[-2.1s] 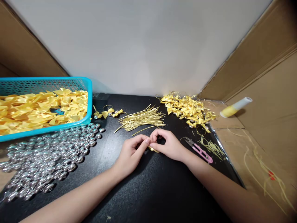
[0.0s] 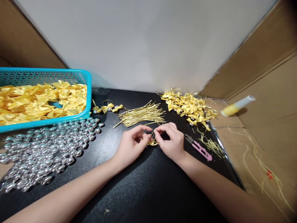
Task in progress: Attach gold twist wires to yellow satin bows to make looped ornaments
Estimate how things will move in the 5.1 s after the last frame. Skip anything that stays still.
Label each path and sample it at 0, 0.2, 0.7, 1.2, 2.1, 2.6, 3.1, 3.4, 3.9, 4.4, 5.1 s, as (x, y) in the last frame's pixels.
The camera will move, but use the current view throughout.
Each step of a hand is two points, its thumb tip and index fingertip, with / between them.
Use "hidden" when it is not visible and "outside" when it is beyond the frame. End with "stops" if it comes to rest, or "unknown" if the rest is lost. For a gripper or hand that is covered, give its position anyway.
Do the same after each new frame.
yellow satin bow: (151, 142) (151, 142) (149, 141) (145, 142) (145, 142) (146, 144) (146, 143) (145, 142) (145, 141) (145, 143) (148, 139)
gold twist wire: (153, 133) (153, 133) (153, 133) (154, 142) (152, 141) (153, 143) (152, 143) (152, 141) (152, 140) (152, 143) hidden
left hand: (151, 136)/(152, 133) (151, 137)/(153, 136) (150, 137)/(152, 138) (149, 137)/(151, 138) (148, 135)/(146, 134) (149, 135)/(147, 134) (150, 135)/(146, 134) (149, 134)/(145, 134) (151, 134)/(144, 132) (150, 135)/(145, 134) (148, 133)/(149, 128)
right hand: (157, 131)/(155, 134) (157, 131)/(155, 134) (158, 130)/(156, 133) (161, 125)/(160, 124) (153, 132)/(153, 134) (155, 132)/(156, 136) (156, 131)/(157, 135) (156, 130)/(158, 135) (157, 131)/(157, 136) (155, 130)/(156, 135) (150, 134)/(150, 137)

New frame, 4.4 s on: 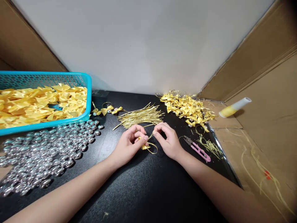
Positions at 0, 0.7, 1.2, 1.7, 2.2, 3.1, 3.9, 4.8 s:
yellow satin bow: (144, 145) (147, 141) (148, 144) (149, 144) (150, 142) (151, 150) (152, 140) (153, 141)
gold twist wire: (151, 144) hidden hidden (153, 133) (153, 132) (153, 137) hidden hidden
left hand: (149, 137)/(144, 136) (148, 135)/(148, 129) (148, 137)/(149, 137) (150, 141)/(151, 142) (150, 144)/(150, 143) (149, 150)/(151, 154) (145, 137)/(147, 139) (146, 139)/(149, 140)
right hand: (154, 132)/(155, 136) (149, 136)/(149, 139) (150, 136)/(150, 139) (157, 129)/(156, 131) (160, 125)/(161, 127) (156, 123)/(159, 127) (152, 133)/(149, 135) (154, 129)/(148, 132)

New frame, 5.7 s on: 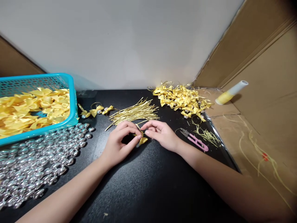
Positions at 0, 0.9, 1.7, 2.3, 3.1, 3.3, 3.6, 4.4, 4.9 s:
gold twist wire: (139, 128) (140, 127) (144, 126) (146, 126) (146, 128) (146, 128) (146, 129) (143, 128) (145, 130)
right hand: (145, 132)/(142, 132) (146, 133)/(145, 138) (145, 134)/(144, 136) (147, 134)/(147, 137) (149, 135)/(150, 135) (148, 135)/(149, 138) (150, 137)/(149, 140) (150, 133)/(150, 137) (150, 131)/(150, 134)

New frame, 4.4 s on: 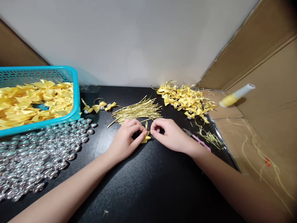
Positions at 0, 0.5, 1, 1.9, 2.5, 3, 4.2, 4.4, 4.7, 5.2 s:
yellow satin bow: (146, 138) (145, 138) (145, 136) (144, 135) (144, 135) (146, 138) (147, 136) (147, 136) (146, 135) (143, 83)
gold twist wire: (147, 126) (148, 129) (146, 127) (145, 127) (143, 126) (146, 127) (153, 135) (152, 139) (141, 125) hidden
left hand: (146, 132)/(146, 135) (146, 132)/(145, 135) (144, 131)/(144, 131) (141, 131)/(143, 130) (141, 132)/(143, 130) (146, 134)/(147, 136) (140, 132)/(141, 129) (139, 130)/(138, 131) (141, 130)/(139, 133) (146, 85)/(138, 110)
right hand: (153, 131)/(153, 135) (154, 130)/(154, 133) (151, 130)/(152, 135) (152, 129)/(153, 133) (148, 130)/(151, 134) (147, 132)/(149, 136) (162, 133)/(167, 139) (154, 128)/(158, 133) (144, 130)/(143, 133) (156, 82)/(148, 92)

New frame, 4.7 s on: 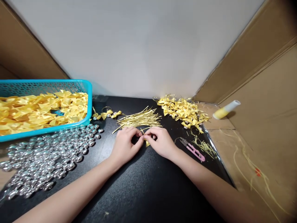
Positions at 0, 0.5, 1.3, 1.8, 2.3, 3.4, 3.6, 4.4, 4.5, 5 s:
yellow satin bow: (147, 142) (150, 102) (157, 89) (158, 98) (155, 98) (155, 105) (156, 105) (154, 94) (152, 93) (155, 95)
gold twist wire: (143, 132) hidden hidden hidden hidden (151, 99) (153, 93) (140, 91) (140, 89) (154, 99)
left hand: (142, 137)/(140, 139) (151, 103)/(145, 120) (148, 102)/(151, 101) (153, 105)/(154, 106) (154, 106)/(153, 108) (150, 101)/(147, 116) (152, 99)/(146, 116) (147, 92)/(144, 109) (146, 93)/(142, 108) (147, 97)/(144, 109)
right hand: (146, 137)/(145, 139) (158, 102)/(153, 108) (164, 100)/(165, 97) (160, 103)/(165, 113) (160, 100)/(160, 112) (166, 100)/(166, 107) (161, 102)/(162, 103) (145, 115)/(149, 109) (148, 111)/(155, 122) (172, 108)/(174, 129)

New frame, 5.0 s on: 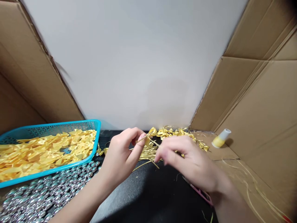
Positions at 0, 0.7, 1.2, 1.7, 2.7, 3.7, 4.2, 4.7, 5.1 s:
yellow satin bow: (151, 134) (156, 139) (155, 138) (154, 138) (152, 134) (155, 137) (154, 143) (151, 145) (151, 137)
gold twist wire: (149, 138) (152, 143) (152, 138) (151, 141) (153, 139) (153, 141) (148, 145) (152, 140) (152, 135)
left hand: (145, 136)/(143, 146) (149, 141)/(148, 149) (148, 138)/(147, 149) (149, 138)/(146, 150) (147, 138)/(145, 143) (150, 142)/(146, 147) (150, 141)/(145, 153) (150, 139)/(145, 153) (144, 136)/(139, 150)
right hand: (162, 147)/(166, 165) (159, 133)/(165, 148) (160, 133)/(162, 146) (158, 136)/(158, 145) (154, 140)/(155, 142) (162, 139)/(162, 144) (160, 143)/(161, 145) (156, 136)/(159, 149) (161, 132)/(162, 143)

